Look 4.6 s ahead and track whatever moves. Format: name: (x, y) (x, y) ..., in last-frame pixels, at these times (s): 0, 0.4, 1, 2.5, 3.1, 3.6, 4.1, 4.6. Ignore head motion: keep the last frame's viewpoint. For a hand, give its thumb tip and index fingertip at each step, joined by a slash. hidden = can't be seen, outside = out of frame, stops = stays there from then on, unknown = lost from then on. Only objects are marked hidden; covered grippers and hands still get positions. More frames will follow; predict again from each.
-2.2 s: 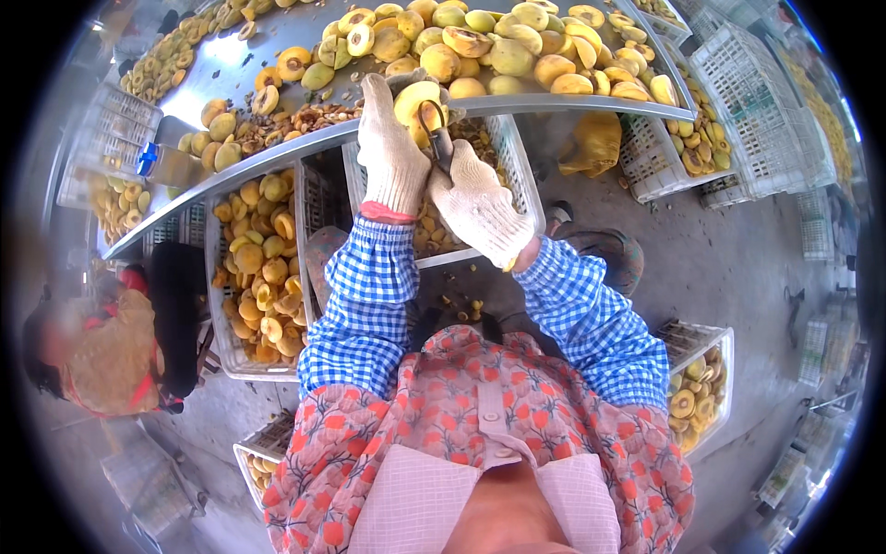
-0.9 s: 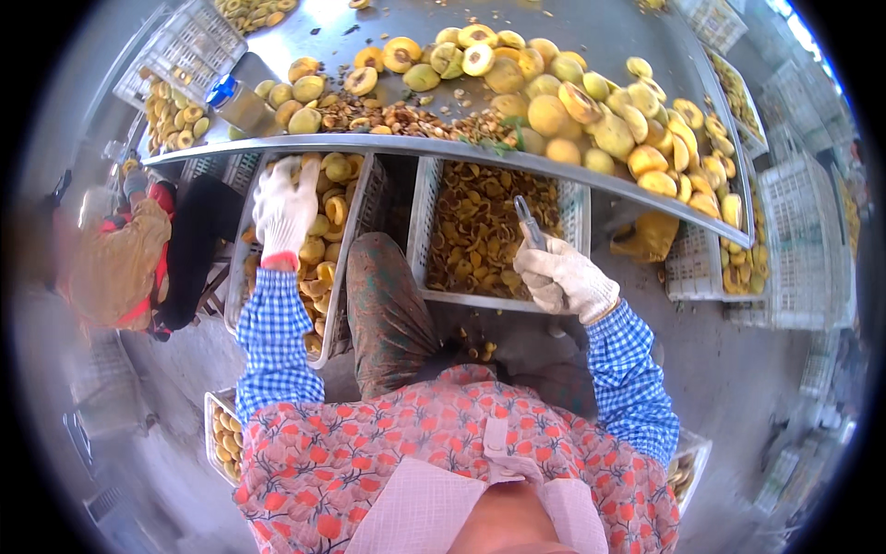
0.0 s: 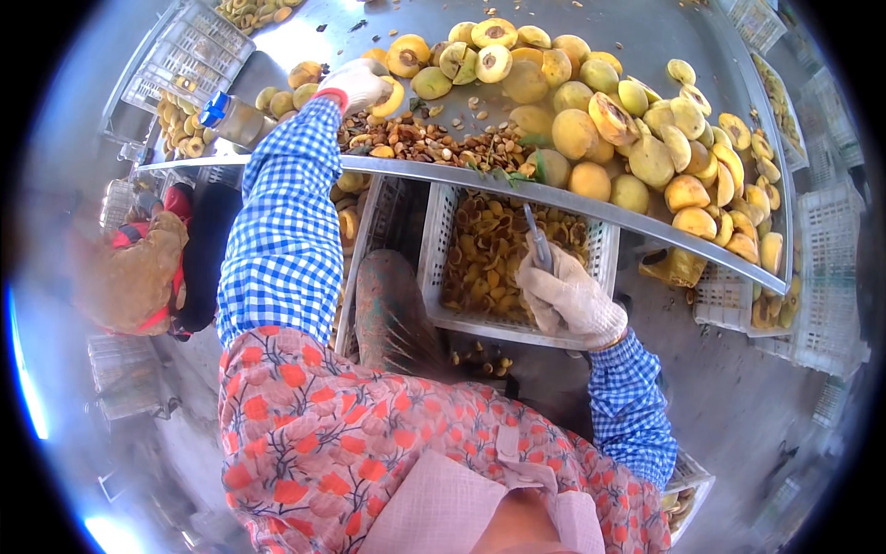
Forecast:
metal pitting knife: (537, 241) (538, 221) (568, 228) (538, 285) (528, 280) (545, 262) (540, 225) (557, 232)
yellow peach half: (386, 96) (497, 157) (556, 196) (533, 229) hidden hidden hidden hidden
pale peach half with pit: hidden hidden hidden hidden hidden hidden (487, 154) (552, 199)
left hand: (390, 86)/(385, 75) (452, 133)/(488, 140) (554, 197)/(551, 153) (526, 166)/(547, 190) (340, 205)/(334, 206) (452, 90)/(433, 60) (454, 121)/(492, 118) (557, 209)/(559, 163)
right hand: (521, 274)/(532, 280) (515, 262)/(510, 249) (545, 252)/(554, 243) (528, 320)/(531, 326) (519, 308)/(528, 314) (533, 294)/(549, 313) (516, 264)/(521, 263) (546, 259)/(559, 248)

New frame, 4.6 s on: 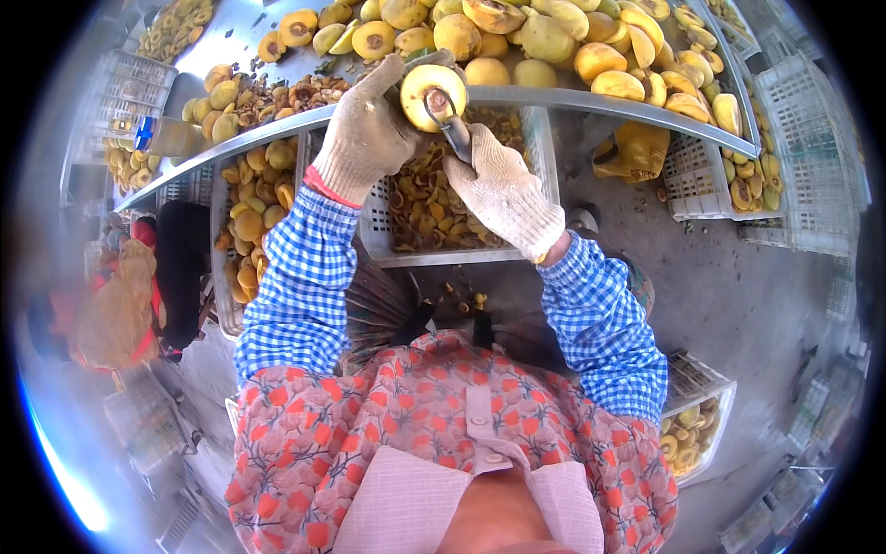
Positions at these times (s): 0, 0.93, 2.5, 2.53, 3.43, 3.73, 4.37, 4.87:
metal pitting knife: (454, 132) (445, 139) (445, 172) (446, 168) (448, 107) (460, 112) (455, 119) (456, 124)
yellow peach half: (372, 39) (372, 39) (372, 39) (372, 39) (424, 76) (449, 84) (441, 89) (442, 90)
left hand: (440, 105)/(432, 64) (416, 96)/(422, 50) (264, 127)/(252, 124) (273, 110)/(258, 103) (412, 65)/(407, 46) (444, 85)/(447, 45) (427, 45)/(443, 48) (405, 28)/(452, 46)
right hand: (450, 161)/(464, 148) (430, 181)/(432, 182) (440, 204)/(464, 211) (437, 202)/(460, 210) (431, 147)/(437, 138) (440, 141)/(454, 121) (431, 158)/(440, 168) (437, 166)/(440, 175)

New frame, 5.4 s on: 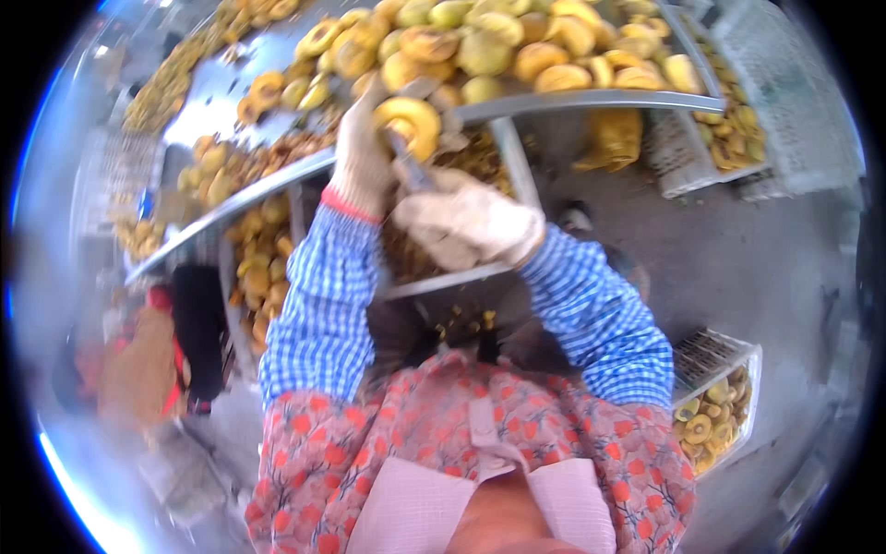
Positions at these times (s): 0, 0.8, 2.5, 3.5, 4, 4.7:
metal pitting knife: (408, 163) (440, 198) (430, 120) (422, 153) (402, 187) (458, 143)
yellow peach half: (406, 127) (246, 281) hidden hidden hidden hidden
orange overripe peach half: (428, 44) hidden (399, 107) (411, 133) (403, 129) hidden
left hand: (369, 79)/(416, 91) (225, 278)/(231, 267) (387, 94)/(389, 72) (367, 76)/(420, 90) (367, 98)/(382, 101) (412, 58)/(370, 59)
right hand: (407, 215)/(411, 222) (464, 227)/(471, 222) (425, 156)/(436, 136) (417, 191)/(436, 199) (407, 227)/(424, 238) (448, 183)/(462, 185)

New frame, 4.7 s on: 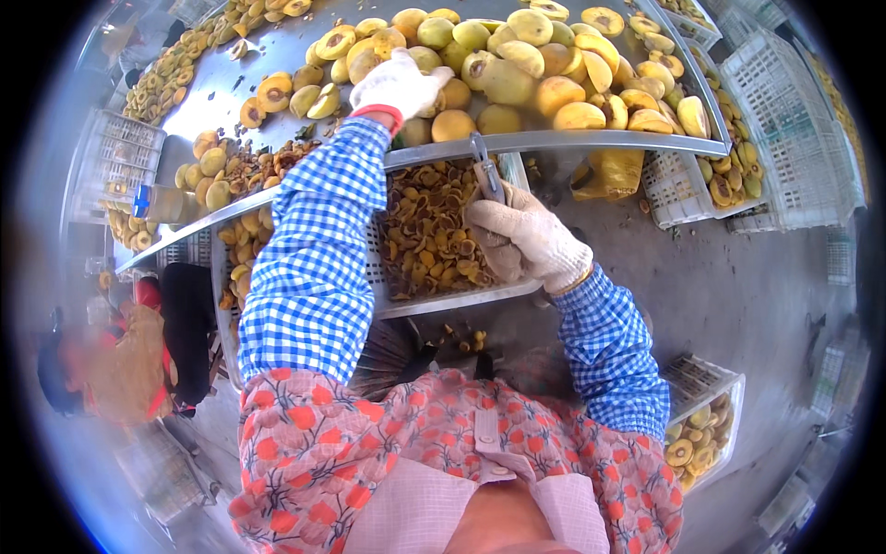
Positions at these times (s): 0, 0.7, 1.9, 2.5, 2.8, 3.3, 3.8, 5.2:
metal pitting knife: (486, 172) (459, 150) (443, 179) (423, 197) (424, 230) (437, 210) (428, 238) (463, 151)
yellow peach half: hidden (432, 121) (428, 146) (433, 154) (359, 173) (434, 209) (420, 224) hidden
left hand: (444, 72)/(398, 65) (392, 108)/(412, 91) (398, 126)/(409, 94) (408, 101)/(456, 118) (373, 187)/(352, 149) (420, 205)/(413, 192) (436, 262)/(408, 218) (315, 90)/(362, 78)
right hand: (471, 211)/(483, 215) (442, 186)/(445, 176) (428, 218)/(434, 223) (418, 235)/(414, 226) (430, 255)/(436, 233) (429, 250)/(429, 202) (424, 274)/(417, 239) (451, 186)/(455, 177)

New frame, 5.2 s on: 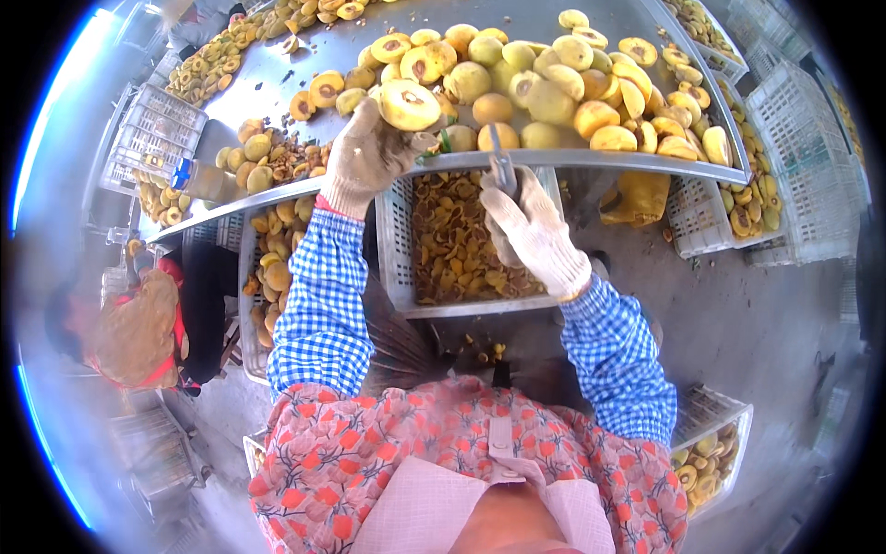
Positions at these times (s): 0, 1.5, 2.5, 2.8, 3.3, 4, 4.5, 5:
metal pitting knife: (500, 163) (467, 210) (448, 228) (456, 225) (450, 223) (438, 239) (454, 256) (449, 276)
yellow peach half: (408, 104) (459, 171) (439, 193) (441, 187) (437, 186) (433, 202) (458, 207) (448, 230)
left hand: (365, 94)/(409, 87) (444, 137)/(440, 135) (415, 136)/(440, 150) (420, 130)/(443, 150) (413, 131)/(449, 148) (407, 135)/(463, 159) (418, 140)/(468, 152) (436, 154)/(479, 175)
right hand: (487, 195)/(491, 188) (460, 246)/(466, 249) (450, 273)/(463, 273) (453, 262)/(469, 259) (440, 268)/(462, 268) (430, 288)/(434, 285) (442, 303)/(451, 306) (457, 316)/(482, 320)

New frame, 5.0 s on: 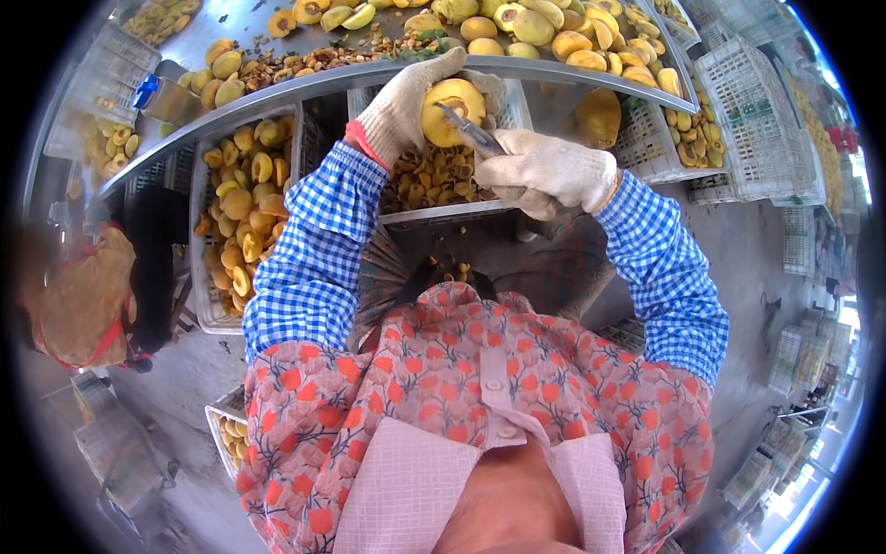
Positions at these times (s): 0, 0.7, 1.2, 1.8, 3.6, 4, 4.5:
metal pitting knife: (473, 133) (483, 123) (483, 121) (462, 116) (536, 33) (507, 9) (478, 84)
yellow peach half: (453, 112) (468, 95) (466, 93) (450, 84) hidden hidden hidden
yellow peach half: hidden hidden hidden hidden (491, 21) (455, 59) (447, 65)
left hand: (452, 42)/(484, 67) (453, 107)/(438, 43) (451, 61)/(452, 52) (407, 43)/(437, 49) outside (456, 72)/(446, 35) (456, 66)/(439, 30)
right hand: (481, 171)/(504, 176) (480, 163)/(490, 172) (478, 167)/(485, 170) (479, 145)/(469, 162) (529, 50)/(535, 60) (493, 33)/(505, 48) (458, 115)/(465, 120)

